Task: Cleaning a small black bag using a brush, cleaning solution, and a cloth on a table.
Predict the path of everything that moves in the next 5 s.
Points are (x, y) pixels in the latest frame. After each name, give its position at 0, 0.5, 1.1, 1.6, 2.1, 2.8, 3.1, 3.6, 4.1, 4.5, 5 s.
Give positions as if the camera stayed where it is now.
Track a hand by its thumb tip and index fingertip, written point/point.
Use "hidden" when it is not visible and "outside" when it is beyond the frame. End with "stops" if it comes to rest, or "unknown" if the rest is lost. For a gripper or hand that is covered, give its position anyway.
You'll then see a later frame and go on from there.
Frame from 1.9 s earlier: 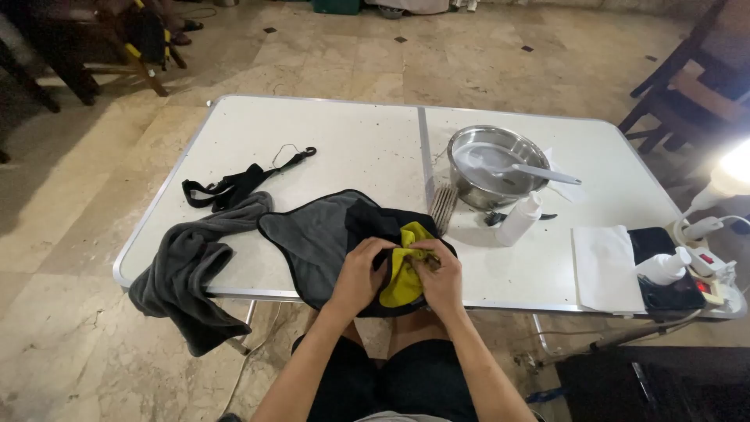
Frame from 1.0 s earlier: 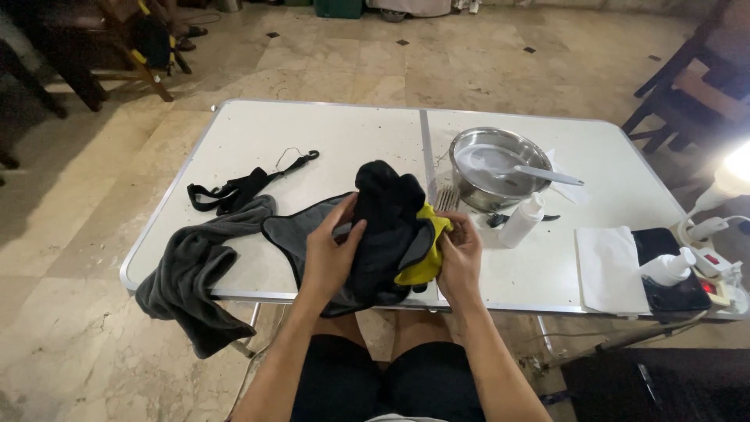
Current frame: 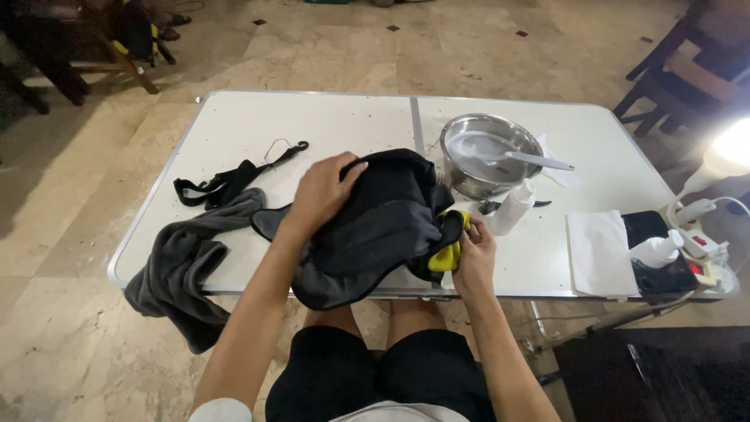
small black bag: (384, 211) (368, 226) (379, 216) (371, 226) stops
yellow cleaning cloth: (446, 247) (459, 245) (338, 232) (332, 242) (334, 240) (356, 225) (350, 231) (343, 242) (340, 245) stops
left hand: (366, 164)/(358, 171) (315, 220)/(317, 206) (313, 229)/(309, 216) (304, 235)/(308, 222) (304, 237)/(311, 228) (325, 241)/(322, 226) (314, 239)/(316, 232) (314, 240)/(307, 227) (298, 229)/(299, 221) stops
right hand: (453, 226)/(458, 217) (478, 229)/(489, 222) (324, 235)/(343, 191) (321, 234)/(322, 222) (331, 230)/(337, 218) (370, 208)/(358, 196) (360, 213)/(350, 215) (352, 227)/(354, 218) (324, 232)/(324, 225) (320, 233)/(321, 228) (313, 241)/(316, 236)

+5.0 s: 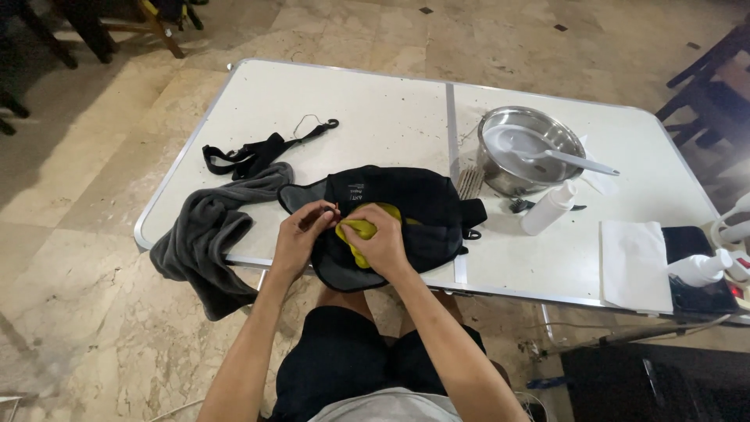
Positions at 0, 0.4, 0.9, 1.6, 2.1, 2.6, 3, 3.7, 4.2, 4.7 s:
left hand: (331, 211)/(332, 202) (331, 211)/(334, 203) (330, 210)/(333, 201) (339, 217)/(340, 207) (348, 224)/(342, 205) (344, 224)/(346, 207) (345, 224)/(349, 209) (347, 223)/(352, 214) (346, 223)/(352, 216) (341, 220)/(351, 216)

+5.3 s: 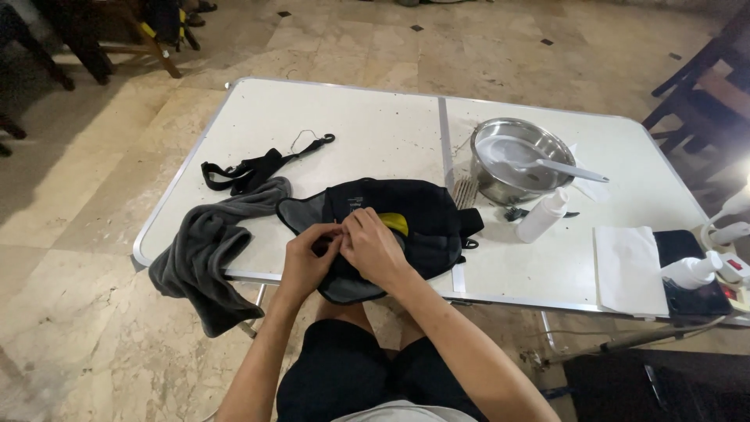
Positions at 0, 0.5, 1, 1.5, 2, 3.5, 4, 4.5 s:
yellow cleaning cloth: (391, 225) (370, 247) (365, 254) (395, 243) (472, 240) (501, 249) stops
white cleaning solution bottle: (541, 217) (541, 217) (541, 217) (541, 217) (541, 217) (541, 217) (541, 217) (567, 201)
left hand: (342, 240)/(343, 228) (345, 242)/(347, 228) (348, 237)/(348, 229) (323, 225)/(324, 217) (304, 226)/(307, 218) (404, 224)/(411, 212) (420, 217)/(422, 207) (415, 215)/(427, 206)
right hand: (349, 234)/(353, 236) (355, 231)/(357, 230) (355, 233)/(356, 223) (384, 221)/(386, 221) (461, 233)/(468, 232) (428, 217)/(418, 215) (529, 208)/(565, 191) (543, 197)/(594, 179)

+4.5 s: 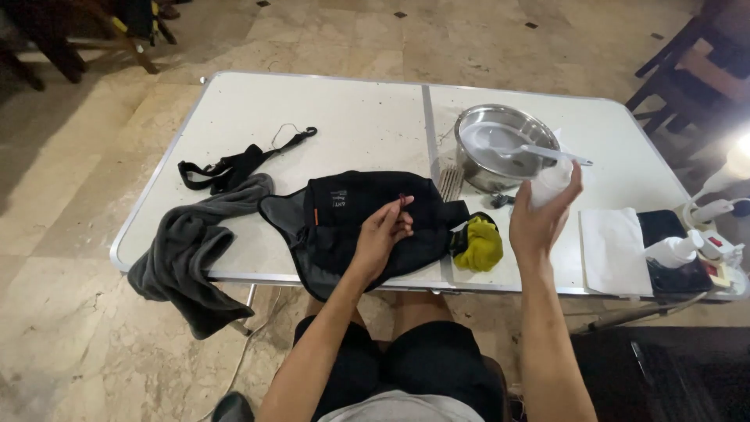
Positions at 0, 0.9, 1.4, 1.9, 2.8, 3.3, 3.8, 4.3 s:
white cleaning solution bottle: (548, 185) (424, 217) (430, 211) (556, 204) (543, 213) stops
wooden scrub brush: (450, 184) (450, 184) (450, 184) (450, 184) (443, 184) (433, 168) (464, 101) (492, 137)
right hand: (524, 182)/(573, 162) (416, 232)/(405, 191) (419, 225)/(418, 185) (533, 198)/(568, 189) (458, 191)/(435, 180) (448, 177)/(426, 154) (463, 102)/(483, 95) (480, 152)/(500, 128)

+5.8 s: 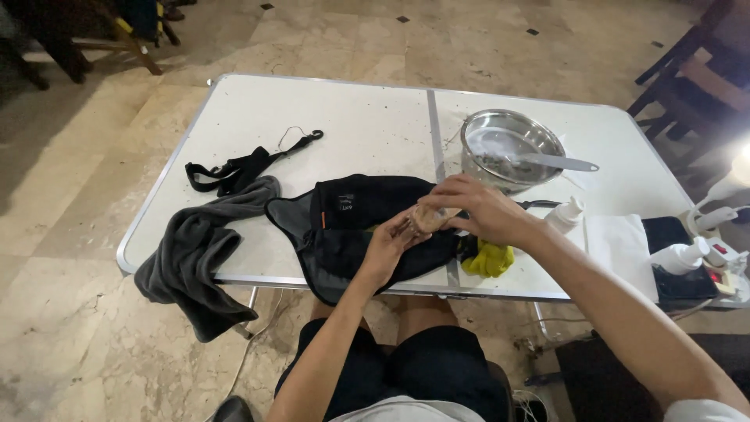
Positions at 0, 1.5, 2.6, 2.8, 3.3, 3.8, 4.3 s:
wooden scrub brush: (427, 219) (422, 215) (433, 205) (429, 212) (422, 223) (418, 230) (452, 180)
left hand: (419, 226)/(422, 203) (415, 227)/(428, 222) (421, 226)/(424, 206) (418, 226)/(417, 205) stops
right hand: (441, 225)/(424, 201) (435, 223)/(415, 199) (448, 210)/(428, 187) (445, 214)/(423, 195) (435, 222)/(417, 207) (431, 227)/(411, 215) (466, 186)/(451, 168)

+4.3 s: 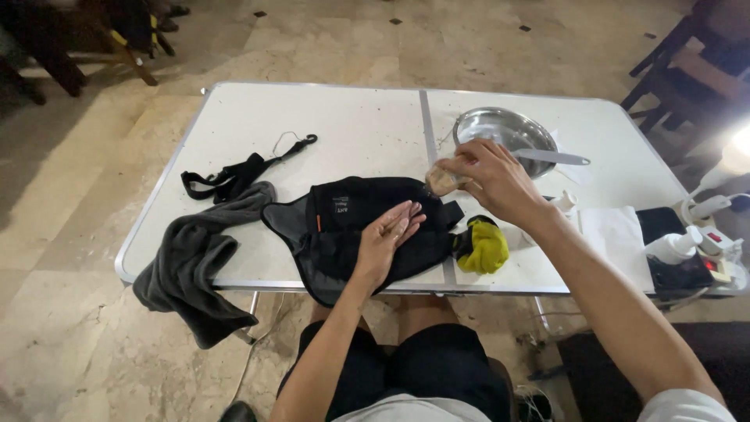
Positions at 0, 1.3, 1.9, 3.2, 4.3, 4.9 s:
wooden scrub brush: (444, 178) (431, 192) (406, 209) (414, 216) (409, 237) (410, 236)
right hand: (459, 184)/(443, 167) (431, 211)/(428, 171) (413, 224)/(400, 190) (430, 223)/(413, 200) (427, 235)/(409, 219) (421, 235)/(404, 219)

